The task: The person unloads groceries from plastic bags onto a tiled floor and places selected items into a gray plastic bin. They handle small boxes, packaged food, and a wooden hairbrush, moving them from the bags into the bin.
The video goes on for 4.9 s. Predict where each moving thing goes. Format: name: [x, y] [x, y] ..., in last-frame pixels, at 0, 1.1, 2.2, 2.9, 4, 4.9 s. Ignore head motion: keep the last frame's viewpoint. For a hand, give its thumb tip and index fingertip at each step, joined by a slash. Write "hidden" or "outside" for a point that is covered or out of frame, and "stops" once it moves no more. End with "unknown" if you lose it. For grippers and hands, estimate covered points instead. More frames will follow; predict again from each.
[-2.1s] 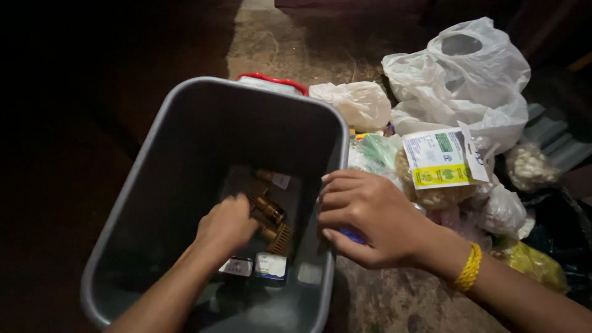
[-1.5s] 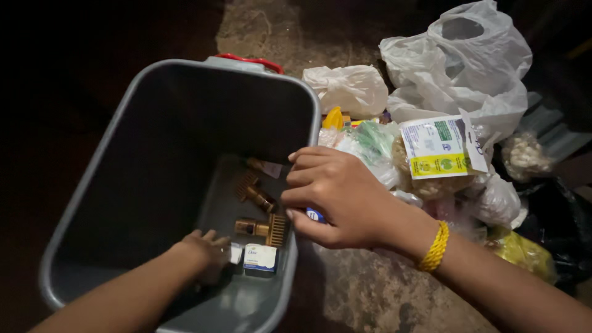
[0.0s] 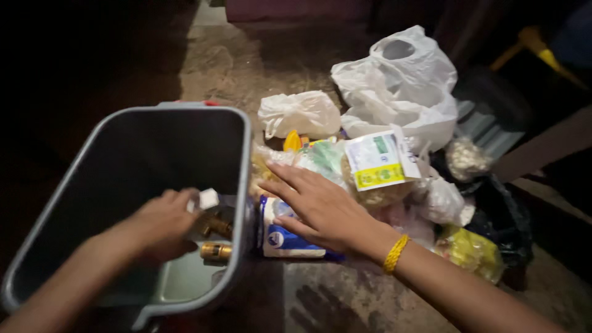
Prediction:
gray plastic bin: [134, 211] [134, 211] [134, 211] [134, 211] [133, 225] [138, 219]
small white soap box: [205, 199] [416, 128] [389, 149] [385, 136] [383, 145] [383, 145]
white and blue Dove soap box: [196, 268] [196, 268] [196, 268] [196, 268] [196, 268] [224, 275]
left hand: [190, 251]/[200, 219] [303, 194]/[311, 161] [299, 196]/[298, 180] [300, 196]/[300, 182] [218, 220]/[217, 214] [217, 296]/[230, 292]
right hand: [277, 219]/[261, 180] [422, 128]/[422, 121] [399, 136]/[408, 126] [377, 147]/[399, 125] [224, 202]/[212, 167] [234, 204]/[221, 174]

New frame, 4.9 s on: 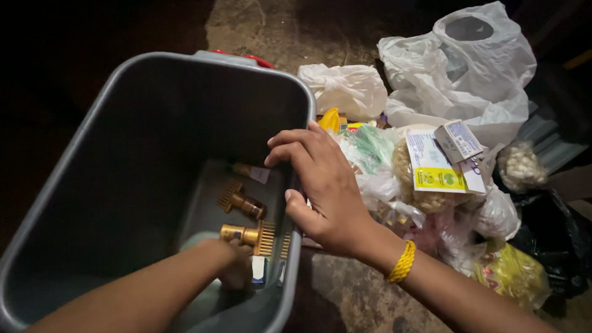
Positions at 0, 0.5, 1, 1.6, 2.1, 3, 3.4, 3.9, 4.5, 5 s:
gray plastic bin: [165, 194] [163, 198] [161, 184] [180, 181] [180, 181] [180, 181] [180, 181] [180, 181] [162, 213] [164, 213]
white and blue Dove soap box: [256, 270] [251, 258] [227, 166] [505, 163] [535, 150] [471, 129] [479, 131] [476, 135] stops
left hand: [239, 283]/[251, 277] [228, 278]/[256, 268] [184, 237]/[228, 188] [393, 221]/[461, 191] [369, 204]/[386, 171] [364, 221]/[371, 186] [368, 218]/[372, 189] [273, 143]/[287, 97] [228, 207]/[220, 137] [222, 259]/[233, 245]
right hand: [290, 200]/[277, 161] [294, 195]/[281, 158] [300, 204]/[308, 153] [466, 150]/[443, 130] [582, 141]/[524, 135] [456, 142]/[482, 112] [458, 135]/[494, 107] [373, 147]/[390, 109] [284, 213]/[271, 148] [287, 209]/[274, 151]

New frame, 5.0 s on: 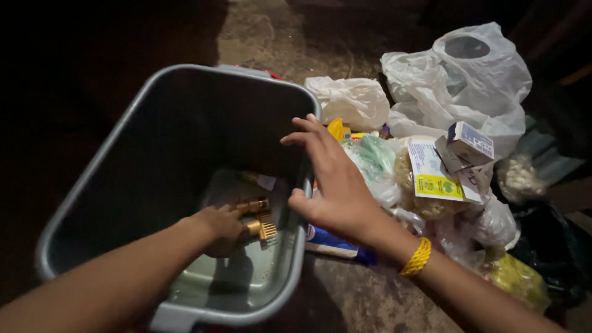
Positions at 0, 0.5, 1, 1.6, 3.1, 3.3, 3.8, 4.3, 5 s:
gray plastic bin: [187, 194] [186, 184] [184, 184] [229, 169] stops
copper bottle with comb head: [257, 228] [255, 225] [248, 218] [311, 119] [553, 133] [532, 134] [545, 126] [541, 111] [529, 103]
left hand: [231, 249]/[241, 237] [223, 249]/[242, 242] [227, 236]/[233, 224] [286, 156]/[292, 139] [349, 160]/[362, 152] [361, 167]/[337, 165] [346, 176]/[332, 174] [349, 178]/[338, 170] [353, 180]/[342, 170]
right hand: [298, 195]/[288, 142] [300, 188]/[286, 139] [296, 177]/[288, 136] [362, 191]/[358, 161] [545, 129]/[553, 124] [529, 127]/[534, 121] [552, 117]/[552, 119] [534, 104]/[550, 96] [509, 106]/[538, 88]

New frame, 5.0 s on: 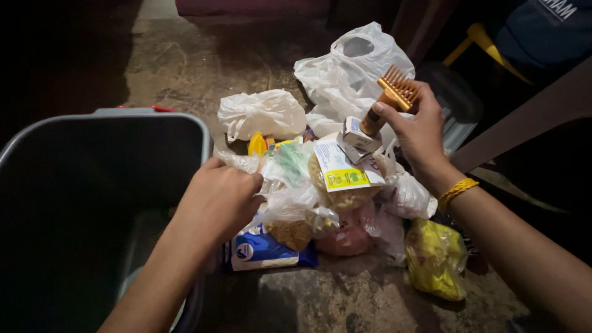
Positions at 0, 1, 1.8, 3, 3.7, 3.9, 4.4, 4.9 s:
gray plastic bin: [97, 224] [97, 224] [97, 224] [65, 287] [75, 283] [72, 286] [75, 277] [81, 255]
copper bottle with comb head: [387, 102] [430, 163] [402, 171] [409, 181] stops
copper bottle with comb head: [173, 249] [173, 249] [173, 249] [173, 249] [173, 249] [186, 256] [175, 262] [156, 273]
left hand: [260, 204]/[246, 196] [258, 199]/[250, 193] [261, 199]/[250, 193] [187, 202]/[171, 185] [189, 285]/[194, 278] [195, 270]/[199, 264] [198, 281]/[206, 272] [167, 290]/[159, 269]
right hand: [377, 106]/[396, 86] [425, 165]/[442, 147] [404, 189]/[409, 157] [221, 203]/[202, 195] [225, 201]/[217, 204] [224, 200]/[216, 206] [232, 195]/[200, 195] [246, 203]/[198, 175]

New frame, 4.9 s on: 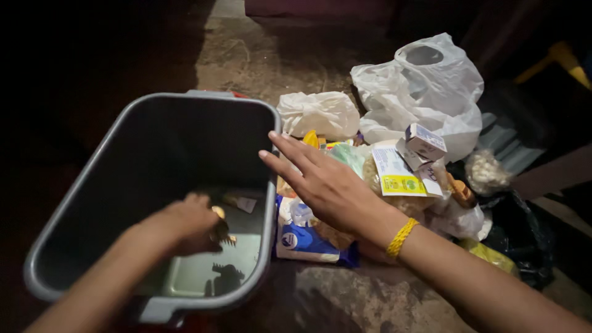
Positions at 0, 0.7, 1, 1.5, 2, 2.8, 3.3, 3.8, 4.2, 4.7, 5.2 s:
copper bottle with comb head: [222, 227] [349, 128] [430, 162] [411, 151] [373, 154] hidden hidden hidden hidden hidden [301, 197]
left hand: [217, 250]/[211, 232] [285, 141]/[305, 107] [366, 167]/[388, 130] [333, 162]/[322, 118] [337, 160]/[338, 142] [336, 158]/[340, 145] [335, 160]/[340, 150] [334, 161]/[340, 150] [334, 161]/[339, 150] [314, 140]/[318, 127] [249, 158]/[235, 149]
right hand: [301, 180]/[266, 148] [369, 126]/[363, 108] [392, 150]/[376, 134] [406, 138]/[388, 137] [395, 131]/[370, 139] [310, 199]/[308, 195] [308, 201]/[313, 197] [315, 199]/[319, 195] [315, 181]/[320, 174] [324, 177]/[323, 163] [316, 130]/[317, 119]

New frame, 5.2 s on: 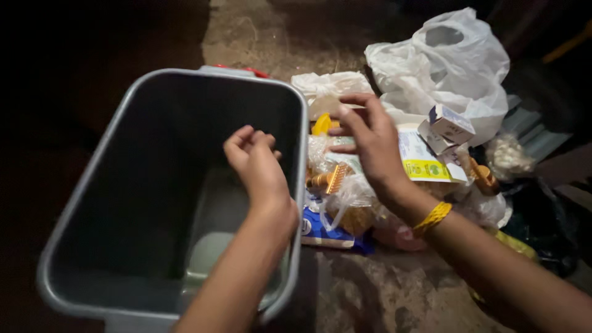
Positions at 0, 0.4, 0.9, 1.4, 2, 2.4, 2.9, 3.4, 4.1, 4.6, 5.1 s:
gray plastic bin: [180, 194] [213, 208] [210, 209] [189, 206] [183, 201] [176, 201] [175, 194] [183, 185] [183, 177] stops
small tube with green cap: [255, 183] [255, 183] [240, 235] [233, 264] [218, 265] [214, 269] hidden hidden [436, 152] [460, 196] [456, 179]
left hand: [268, 139]/[252, 130] [312, 189]/[305, 179] [286, 185]/[288, 185] [269, 273]/[271, 265] [280, 250]/[279, 239] [274, 249]/[275, 239] [249, 277]/[254, 270] [239, 239]/[248, 230] [339, 143]/[324, 118] [383, 215]/[397, 202] [335, 186]/[344, 171]
right hand: [342, 110]/[341, 99] [338, 161]/[348, 101] [329, 164]/[336, 97] [306, 152]/[308, 86] [300, 142]/[301, 83] [299, 143]/[298, 86] [289, 137]/[306, 82] [314, 145]/[328, 95] [444, 134]/[394, 145] [397, 157]/[374, 169] [446, 176]/[438, 163]

